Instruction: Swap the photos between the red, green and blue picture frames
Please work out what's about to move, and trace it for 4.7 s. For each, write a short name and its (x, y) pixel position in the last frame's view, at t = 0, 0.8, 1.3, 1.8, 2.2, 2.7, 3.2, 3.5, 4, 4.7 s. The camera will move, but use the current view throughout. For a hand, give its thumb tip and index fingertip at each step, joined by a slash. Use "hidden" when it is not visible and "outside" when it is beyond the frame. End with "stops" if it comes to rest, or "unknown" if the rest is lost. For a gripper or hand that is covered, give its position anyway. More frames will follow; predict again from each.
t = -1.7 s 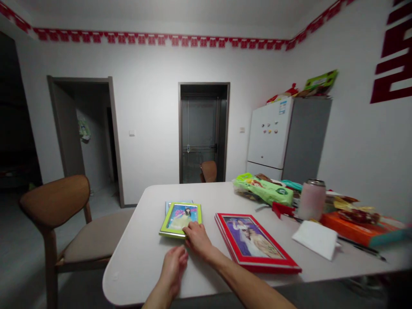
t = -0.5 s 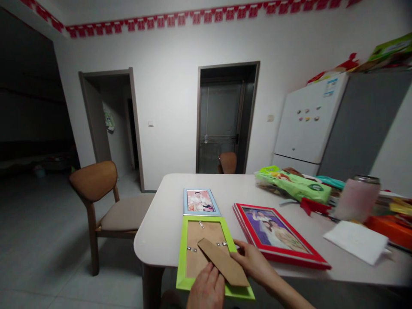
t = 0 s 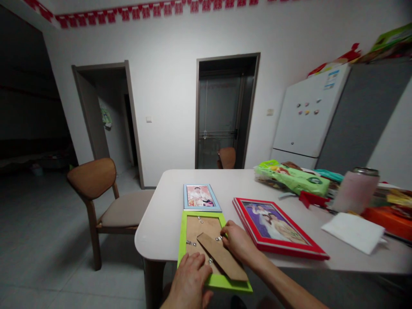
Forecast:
green picture frame: (209, 246) (209, 246) (207, 245) (209, 244) (210, 245) (217, 249) (212, 245) (213, 246) (212, 236) (213, 245)
brown backing board with long stand: (207, 245) (205, 244) (199, 246) (202, 245) (205, 245) (205, 240) (161, 239) (162, 241) (142, 237) (142, 237)
photo of woman in yellow dress with cream backing card: hidden hidden hidden hidden hidden hidden (211, 243) (211, 243) (205, 230) (179, 240)
left hand: (209, 297)/(213, 273) (202, 285)/(194, 244) (198, 288)/(187, 244) (204, 291)/(195, 250) (202, 293)/(193, 245) (198, 251)/(191, 228) (154, 232)/(157, 231) (154, 235)/(150, 221) (229, 260)/(219, 228) (160, 253)/(159, 233)
right hand: (223, 236)/(220, 238) (209, 247)/(203, 239) (194, 233)/(193, 237) (202, 221)/(202, 221) (208, 233)/(208, 225) (209, 236)/(206, 232) (227, 238)/(226, 229) (234, 240)/(231, 223) (222, 221)/(223, 207) (232, 235)/(228, 228)

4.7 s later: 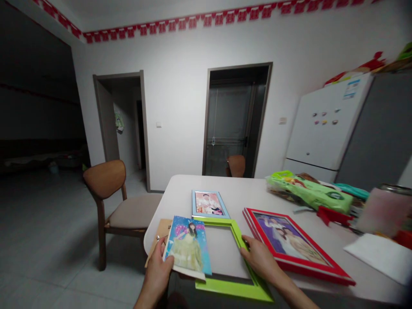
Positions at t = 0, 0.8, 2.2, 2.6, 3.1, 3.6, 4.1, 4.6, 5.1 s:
brown backing board with long stand: (163, 233) (163, 233) (163, 233) (163, 233) (163, 233) (171, 239) (184, 238) (220, 248) (221, 248)
photo of woman in yellow dress with cream backing card: (189, 246) (185, 243) (223, 249) (223, 248) (220, 248) (219, 240) (219, 240) hidden hidden
left hand: (171, 257)/(170, 237) (186, 276)/(196, 251) (214, 279)/(215, 258) (218, 285)/(211, 254) (225, 281)/(217, 257) (159, 272)/(161, 245) (183, 268)/(187, 245) (213, 275)/(215, 267) (222, 300)/(215, 261)
right hand: (244, 247)/(240, 239) (202, 245)/(198, 235) (233, 237)/(223, 229) (233, 236)/(223, 231) (230, 237)/(232, 235) (181, 260)/(183, 247) (209, 262)/(201, 245) (235, 271)/(227, 258) (234, 246)/(229, 248)

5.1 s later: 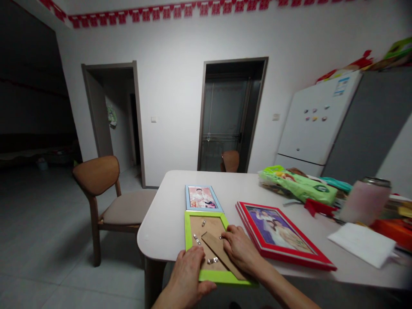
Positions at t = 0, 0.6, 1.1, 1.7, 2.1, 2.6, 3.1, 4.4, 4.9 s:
green picture frame: (212, 245) (213, 245) (213, 245) (212, 248) (213, 252) (214, 251) (238, 223) (277, 228) (277, 228)
blue picture frame: (203, 198) (203, 198) (203, 198) (203, 198) (203, 198) (203, 198) (203, 198) (204, 203) (211, 233)
photo of woman in yellow dress with cream backing card: hidden hidden hidden hidden hidden hidden (243, 220) (275, 225) (275, 225)
pink portrait photo with cream backing card: (202, 197) (202, 197) (202, 197) (202, 197) (202, 197) (202, 197) (202, 197) (204, 202) (209, 230)
left hand: (213, 291)/(207, 254) (210, 292)/(205, 252) (212, 292)/(208, 262) (207, 296)/(205, 261) (209, 304)/(208, 271) (215, 274)/(222, 271) (239, 229)/(224, 213) (206, 238)/(203, 219) (229, 266)/(229, 242)
right hand: (225, 239)/(222, 241) (219, 262)/(212, 262) (210, 251)/(202, 247) (205, 230)/(201, 228) (201, 216)/(202, 214) (218, 213)/(217, 215) (252, 231)/(240, 227) (215, 228)/(207, 218) (249, 243)/(245, 231)

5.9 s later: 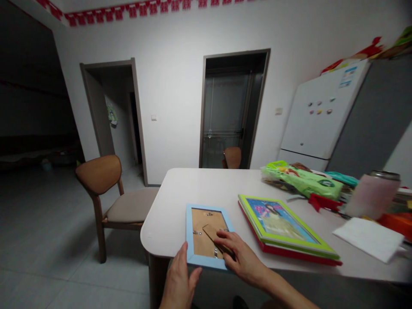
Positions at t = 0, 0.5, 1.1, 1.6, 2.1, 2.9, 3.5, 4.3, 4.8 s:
blue picture frame: (210, 236) (213, 237) (212, 237) (216, 237) (214, 237) (213, 237) (213, 234) (218, 228) (216, 238)
brown backing board with stand: (209, 233) (210, 233) (208, 231) (213, 232) (212, 237) (208, 232) (167, 232) (152, 232) (152, 232)
pink portrait photo with cream backing card: hidden hidden hidden hidden hidden hidden (211, 231) (211, 219) (184, 232)
left hand: (194, 267)/(188, 244) (202, 271)/(204, 257) (203, 271)/(204, 254) (203, 271)/(204, 252) (204, 270)/(205, 251) (205, 262)/(202, 239) (156, 233)/(154, 221) (227, 241)/(221, 215) (168, 243)/(167, 234)
right hand: (226, 254)/(213, 241) (218, 255)/(210, 255) (206, 243)/(200, 237) (203, 228)/(202, 229) (226, 225)/(222, 228) (223, 238)/(218, 229) (222, 230)/(221, 222) (229, 218)/(230, 201) (237, 234)/(234, 221)

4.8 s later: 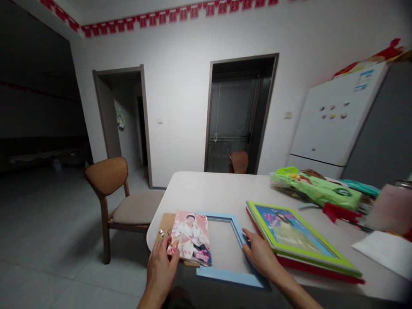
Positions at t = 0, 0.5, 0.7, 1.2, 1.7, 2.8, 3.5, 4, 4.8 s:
brown backing board with stand: (166, 232) (166, 232) (166, 232) (166, 232) (166, 232) (179, 227) (225, 240) (221, 240) (219, 240)
pink portrait photo with cream backing card: (191, 237) (192, 237) (192, 226) (221, 234) (223, 240) (224, 241) hidden hidden hidden
left hand: (175, 247)/(174, 239) (190, 260)/(187, 239) (198, 255)/(198, 229) (200, 239)/(194, 224) (213, 270)/(215, 250) (161, 253)/(165, 235) (216, 265)/(218, 258) (219, 278)/(216, 252) (218, 278)/(216, 255)
right hand: (246, 242)/(243, 228) (212, 240)/(211, 228) (201, 226)/(196, 217) (232, 229)/(225, 220) (237, 231)/(230, 223) (184, 248)/(180, 232) (239, 257)/(231, 245) (235, 235)/(233, 239) (226, 260)/(216, 259)

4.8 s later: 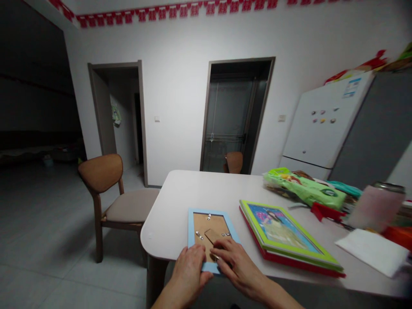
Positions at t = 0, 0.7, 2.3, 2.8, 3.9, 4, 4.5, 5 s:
blue picture frame: (216, 240) (214, 246) (283, 216) (286, 224) (216, 196) stops
brown backing board with stand: (212, 236) (209, 245) hidden hidden hidden hidden hidden hidden
pink portrait photo with cream backing card: hidden hidden (287, 215) (289, 222) (217, 194) stops
left hand: (210, 274)/(209, 252) (210, 286)/(208, 259) (278, 219)/(252, 199) (267, 228)/(261, 218) (201, 198)/(195, 196) (205, 194)/(197, 187) (235, 183)/(220, 167) (199, 177)/(215, 197)
right hand: (218, 257)/(209, 256) (207, 228)/(203, 229) (295, 215)/(290, 205) (306, 222)/(302, 226) unknown

